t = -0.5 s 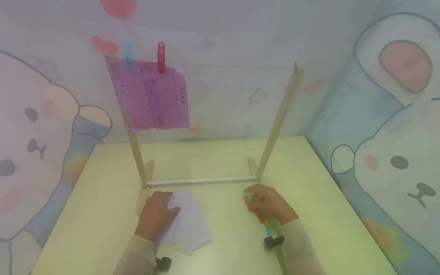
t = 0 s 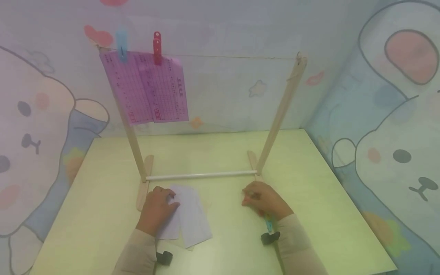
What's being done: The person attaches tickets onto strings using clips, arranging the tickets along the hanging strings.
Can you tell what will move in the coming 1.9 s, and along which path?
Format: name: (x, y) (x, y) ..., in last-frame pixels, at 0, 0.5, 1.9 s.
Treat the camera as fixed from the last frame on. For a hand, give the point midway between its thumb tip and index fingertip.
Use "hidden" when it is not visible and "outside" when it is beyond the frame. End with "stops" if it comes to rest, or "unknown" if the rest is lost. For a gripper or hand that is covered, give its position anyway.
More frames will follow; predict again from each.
white ticket: (191, 216) (186, 212) (190, 108)
red clip: (247, 199) (243, 201) (226, 70)
left hand: (178, 196) (173, 191) (172, 84)
right hand: (241, 193) (242, 196) (228, 70)

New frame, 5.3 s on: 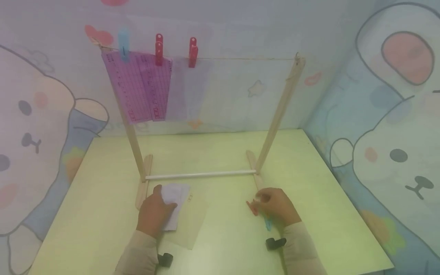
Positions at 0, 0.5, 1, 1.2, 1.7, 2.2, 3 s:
white ticket: (174, 205) (175, 204) (175, 200) (175, 199) (172, 196) (170, 194) (210, 108)
red clip: (253, 207) (251, 204) (253, 201) (254, 201) (255, 200) (253, 194) (242, 80)
left hand: (169, 191) (162, 185) (168, 192) (168, 190) (168, 189) (165, 182) (198, 101)
right hand: (250, 196) (248, 202) (248, 201) (249, 202) (250, 201) (246, 190) (243, 82)

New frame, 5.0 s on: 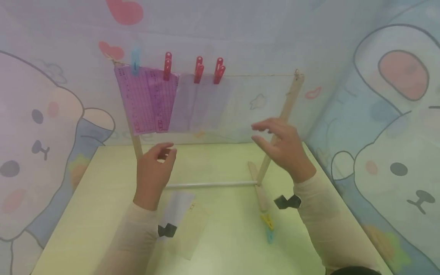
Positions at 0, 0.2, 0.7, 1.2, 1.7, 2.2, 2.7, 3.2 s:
white ticket: (177, 211) (177, 211) (177, 211) (179, 208) (179, 209) (188, 180) (228, 123) (238, 109)
yellow clip: (267, 221) (267, 221) (267, 217) (266, 214) (271, 216) (269, 185) (265, 97) (251, 69)
left hand: (176, 146) (173, 175) (174, 200) (173, 199) (170, 196) (178, 171) (214, 118) (223, 103)
right hand: (250, 133) (253, 164) (257, 207) (258, 210) (266, 203) (267, 178) (266, 99) (252, 67)

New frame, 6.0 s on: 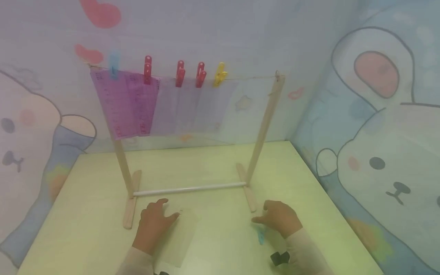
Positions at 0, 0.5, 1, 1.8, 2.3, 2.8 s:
pale yellow ticket: (179, 238) (179, 238) (180, 237) (188, 221) (210, 172) (238, 115)
light blue clip: (261, 235) (258, 233) (250, 230) (247, 219) (277, 149) (262, 74)
left hand: (174, 202) (173, 211) (179, 214) (182, 207) (201, 159) (225, 109)
right hand: (254, 212) (251, 216) (249, 214) (249, 208) (279, 147) (265, 72)

